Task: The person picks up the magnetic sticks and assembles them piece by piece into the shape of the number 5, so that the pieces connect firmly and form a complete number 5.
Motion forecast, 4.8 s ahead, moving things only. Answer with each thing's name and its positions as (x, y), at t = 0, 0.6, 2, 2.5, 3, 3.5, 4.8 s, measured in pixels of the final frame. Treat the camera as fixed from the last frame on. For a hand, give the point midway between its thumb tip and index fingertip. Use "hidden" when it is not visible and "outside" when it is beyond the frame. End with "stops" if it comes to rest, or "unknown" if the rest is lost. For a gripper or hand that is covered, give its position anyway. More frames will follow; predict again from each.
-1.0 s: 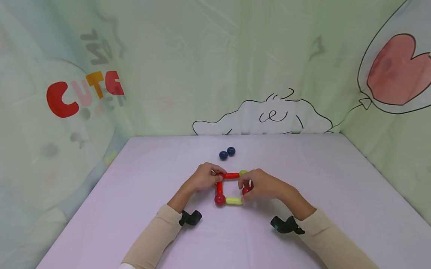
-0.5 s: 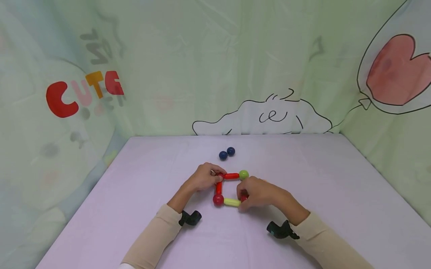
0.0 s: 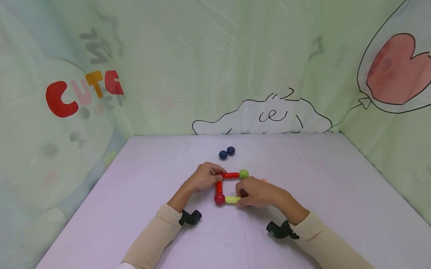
red magnetic ball: (244, 197) (248, 197) (247, 193) (247, 191) stops
peach magnetic stick: (265, 181) hidden (256, 196) (252, 203) stops
magnetic stick and ball assembly: (228, 188) (228, 185) (229, 183) (230, 180) stops
left hand: (234, 175) (234, 173) (234, 181) (236, 183) (236, 189) (234, 176) (236, 153)
right hand: (248, 203) (250, 194) (262, 192) (256, 193) (256, 190) stops

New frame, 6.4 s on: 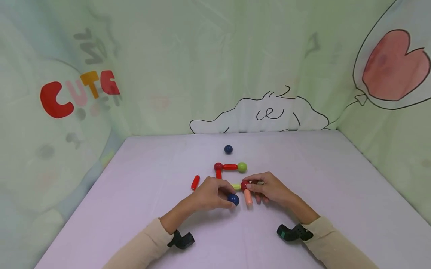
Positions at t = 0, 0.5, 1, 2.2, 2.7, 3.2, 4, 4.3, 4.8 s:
blue magnetic ball: (233, 200) (243, 208) (247, 213) (250, 213) stops
red magnetic stick: (195, 182) (195, 182) (195, 182) (195, 182) (195, 182) (195, 183) (196, 182) (206, 184) (220, 192)
left hand: (245, 201) (253, 208) (254, 213) (231, 184) (211, 176) (205, 180) (208, 180) (218, 184) (230, 193)

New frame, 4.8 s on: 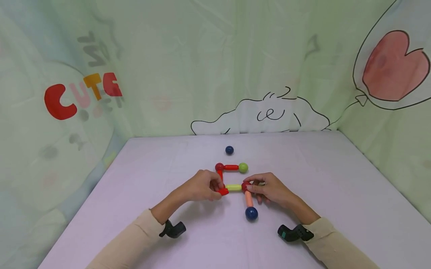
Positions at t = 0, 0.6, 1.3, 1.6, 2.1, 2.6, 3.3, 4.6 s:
red magnetic stick: (221, 192) (235, 208) (237, 213) stops
blue magnetic ball: (230, 150) (230, 150) (230, 150) (230, 150) (230, 150) (230, 150) (230, 150) (219, 152)
left hand: (232, 193) (244, 209) (246, 214) (247, 210) (246, 188) (241, 170) (241, 152) (232, 155)

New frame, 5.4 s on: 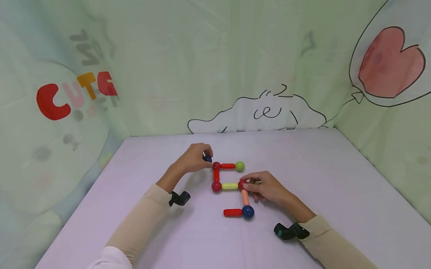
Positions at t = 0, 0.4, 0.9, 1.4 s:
blue magnetic ball: (207, 159) (212, 172) (212, 193) (215, 207)
left hand: (223, 161) (226, 175) (228, 195) (230, 210)
right hand: (251, 183) (251, 183) (253, 187) (252, 193)

